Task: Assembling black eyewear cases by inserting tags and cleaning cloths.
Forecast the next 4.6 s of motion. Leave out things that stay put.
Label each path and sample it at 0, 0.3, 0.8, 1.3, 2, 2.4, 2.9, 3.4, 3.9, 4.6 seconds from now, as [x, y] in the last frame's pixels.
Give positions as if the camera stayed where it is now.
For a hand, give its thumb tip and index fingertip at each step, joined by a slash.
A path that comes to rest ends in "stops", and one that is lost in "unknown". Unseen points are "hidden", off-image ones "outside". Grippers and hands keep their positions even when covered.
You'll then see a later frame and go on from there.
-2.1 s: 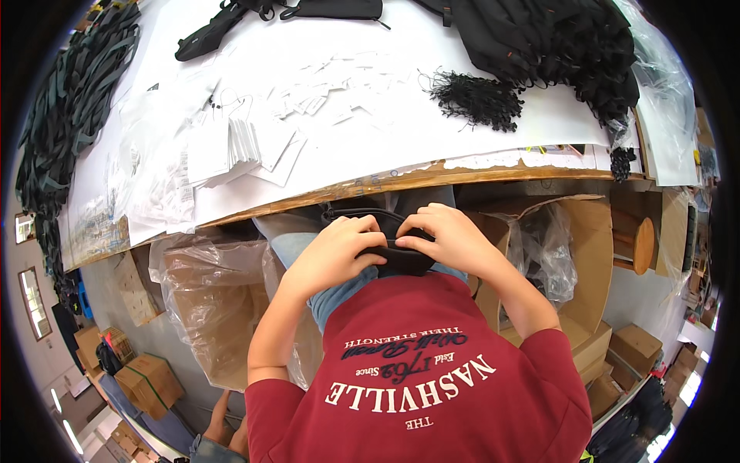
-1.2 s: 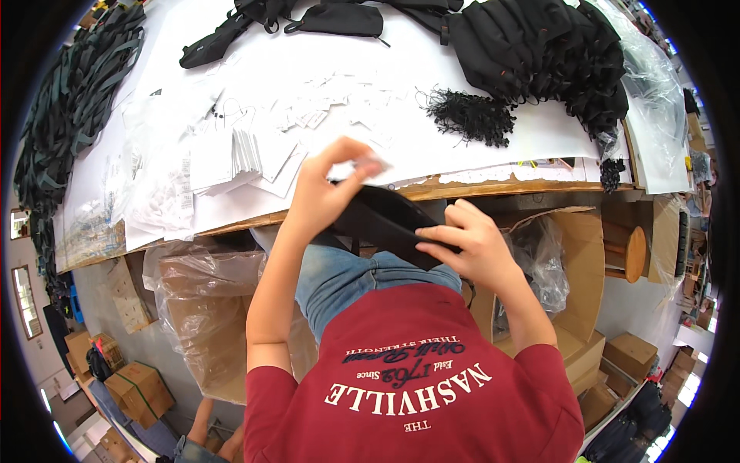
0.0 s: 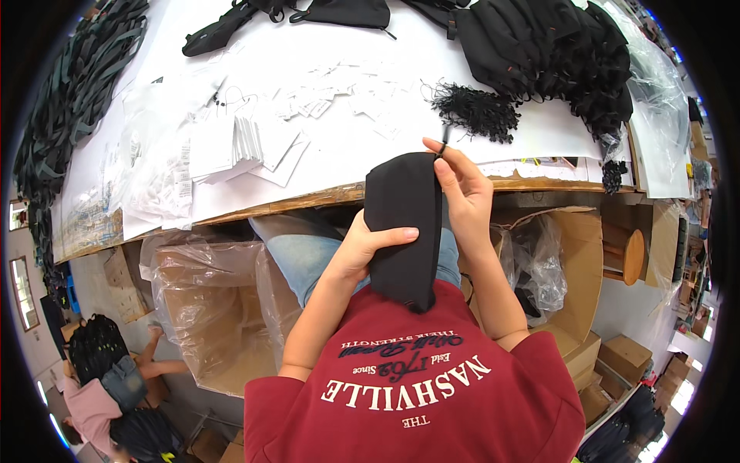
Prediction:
black zippered eyewear case: [404, 226] [388, 215] [348, 200] [389, 194] [411, 177] [614, 3] [587, 12] [583, 10] [565, 15] [532, 9]
left hand: [413, 230]/[412, 207] [390, 206]/[393, 194] [335, 184]/[351, 184] [340, 197]/[343, 179] [325, 205]/[326, 183] [324, 242]/[327, 241] [331, 247]/[331, 247] stops
right hand: [436, 165]/[427, 149] [421, 197]/[427, 192] [394, 264]/[397, 257] [418, 232]/[408, 185] [465, 181]/[461, 157] [620, 22]/[630, 16] [594, 25]/[601, 17] [582, 34]/[600, 20] [572, 35]/[587, 24] [429, 88]/[434, 84]

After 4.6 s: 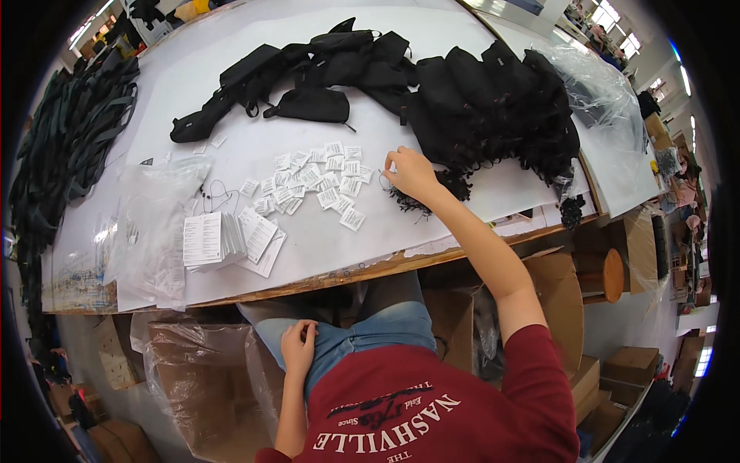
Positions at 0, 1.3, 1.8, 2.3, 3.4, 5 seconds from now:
black zippered eyewear case: [312, 105] [312, 105] [312, 105] [312, 105] [312, 105] [323, 212]
folded black and white hang tag: [202, 238] [202, 229] [264, 278] [321, 299] [338, 293] [358, 246]
thin black tag string: [385, 176] [396, 175] [336, 261] [332, 273] [327, 257] [372, 226]
left hand: [312, 326]/[314, 327] [221, 228]/[182, 215] [292, 276]/[243, 253] [334, 293]/[320, 287] [312, 245]/[313, 244] [305, 164]/[313, 143]
right hand: [385, 175]/[389, 171] [399, 164]/[394, 143] [346, 256]/[341, 224] [337, 280]/[333, 258] [342, 270]/[346, 276] [365, 222]/[366, 228]

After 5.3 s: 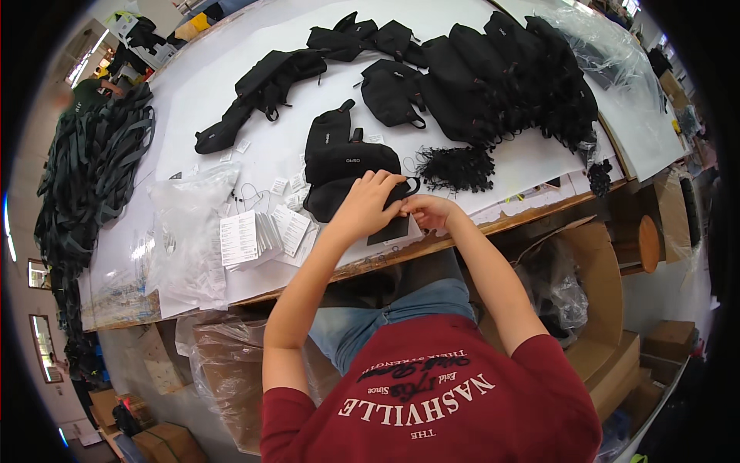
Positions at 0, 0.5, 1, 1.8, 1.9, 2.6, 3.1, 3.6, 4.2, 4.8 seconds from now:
black zippered eyewear case: [341, 200] [346, 212] [337, 250] [331, 259] [329, 261] [328, 263] [328, 263] [344, 258] [366, 269] [378, 280]
folded black and white hang tag: [392, 229] [446, 281] [390, 291] [393, 295] [383, 285] [376, 285] [381, 290] [395, 286] hidden hidden
thin black tag string: [405, 212] [450, 260] [380, 281] [371, 293] [373, 295] [390, 297] [384, 296] [393, 280] hidden hidden
left hand: [396, 203]/[402, 182] [402, 221]/[398, 207] [371, 289]/[363, 286] [346, 302]/[345, 301] [349, 304]/[349, 303] [384, 306]/[379, 305] [386, 305]/[381, 305] [349, 261]/[358, 244] [356, 281]/[360, 274] [372, 305]/[380, 290]
right hand: [399, 210]/[401, 215] [449, 261]/[452, 264] [390, 276]/[392, 272] [395, 282]/[394, 274] [397, 285]/[397, 275] [390, 280]/[390, 272] [385, 291]/[385, 281] [395, 272]/[397, 263] [396, 256]/[393, 243] [400, 269]/[402, 262]

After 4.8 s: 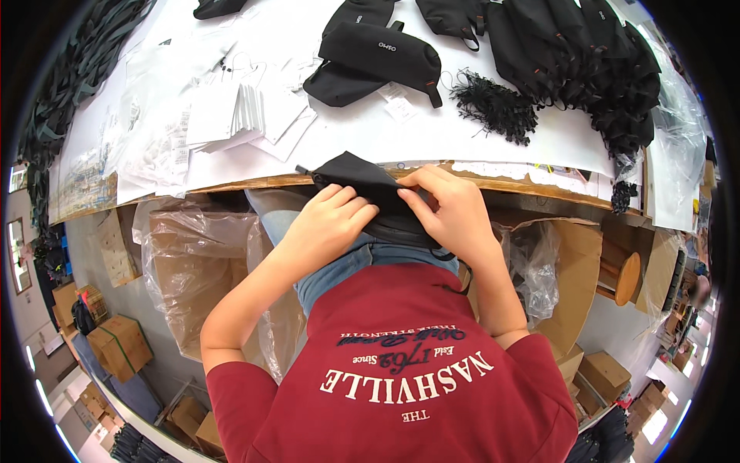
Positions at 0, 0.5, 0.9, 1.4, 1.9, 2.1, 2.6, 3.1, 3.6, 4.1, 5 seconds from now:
black zippered eyewear case: [376, 199] [372, 211] [375, 228] [351, 225] [354, 216] [378, 235] [382, 233] [391, 231] [395, 231] [402, 221] [350, 154]
folded black and white hang tag: hidden hidden hidden [403, 243] [494, 154] [444, 169] [423, 162] hidden hidden hidden hidden
thin black tag string: hidden hidden hidden hidden [446, 180] [448, 205] hidden hidden hidden hidden hidden
left hand: [356, 225]/[371, 211] [356, 236]/[366, 227] [364, 242]/[368, 229] [333, 234]/[327, 224] [328, 239]/[322, 227] [354, 253]/[349, 240] [358, 256]/[352, 243] [380, 251]/[379, 236] [389, 234]/[382, 224] [398, 115]/[392, 104] [344, 163]/[359, 151]
right hand: [405, 193]/[409, 186] [400, 203]/[405, 200] [408, 235]/[398, 202] [403, 247]/[394, 238] [500, 155]/[490, 152] [454, 144]/[436, 145] [440, 150]/[431, 178] [392, 225]/[410, 219] [405, 252]/[421, 233] [421, 250]/[436, 242] [401, 210]/[409, 199]

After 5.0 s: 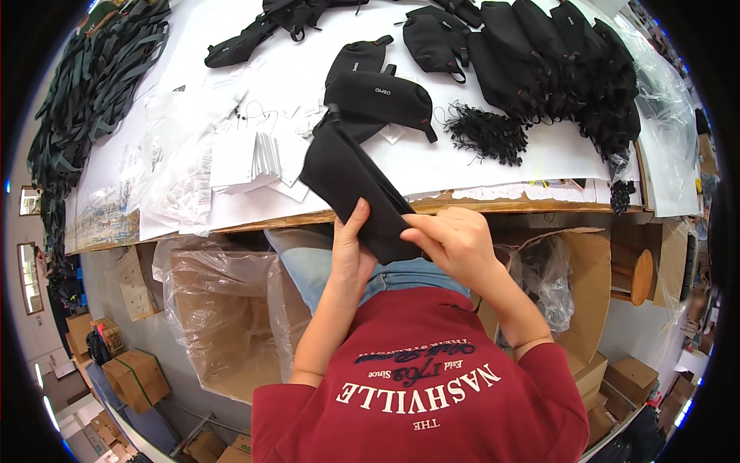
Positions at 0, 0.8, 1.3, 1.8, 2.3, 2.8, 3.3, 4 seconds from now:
black zippered eyewear case: [358, 191] [396, 211] [395, 218] [361, 210] [377, 197] [390, 197] [394, 200] [410, 221]
left hand: [354, 200]/[367, 188] [392, 217]/[396, 200] [393, 219]/[399, 206] [349, 198]/[365, 196] [351, 195]/[371, 185] [361, 195]/[388, 187] [364, 200]/[386, 191] [365, 228]/[366, 198]
right hand: [406, 237]/[413, 226] [428, 188]/[417, 179] [426, 191]/[429, 183] [402, 275]/[400, 266] [409, 246]/[404, 203] [404, 233]/[402, 226] [440, 188]/[444, 144] [458, 227]/[458, 191]

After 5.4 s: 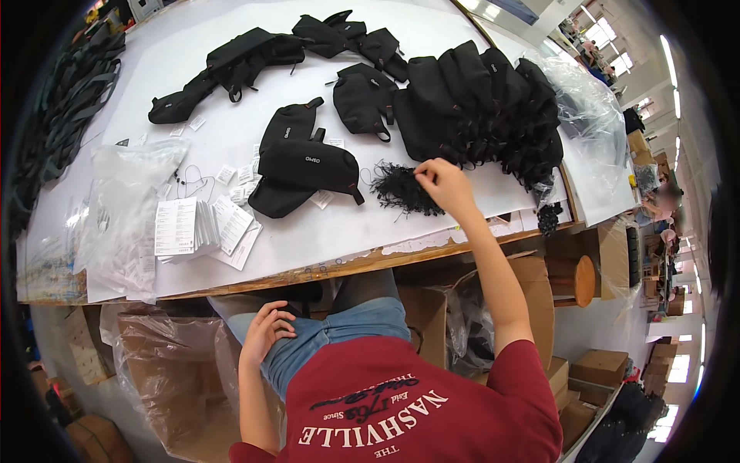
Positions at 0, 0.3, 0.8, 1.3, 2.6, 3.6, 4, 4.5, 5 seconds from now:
folded black and white hang tag: [176, 226] [176, 226] [176, 226] [176, 226] [286, 261] [324, 293] [326, 299] [337, 323] [351, 303]
thin black tag string: hidden [371, 182] [387, 146] [410, 154] [329, 271] [339, 269] [337, 283] [339, 305] [348, 274]
right hand: [420, 176]/[421, 173] [375, 188]/[377, 184] [390, 148]/[393, 146] [413, 151]/[422, 134] [342, 273]/[340, 238] [341, 281]/[347, 244] [340, 288]/[343, 277] [345, 309]/[347, 300] [351, 290]/[352, 291]

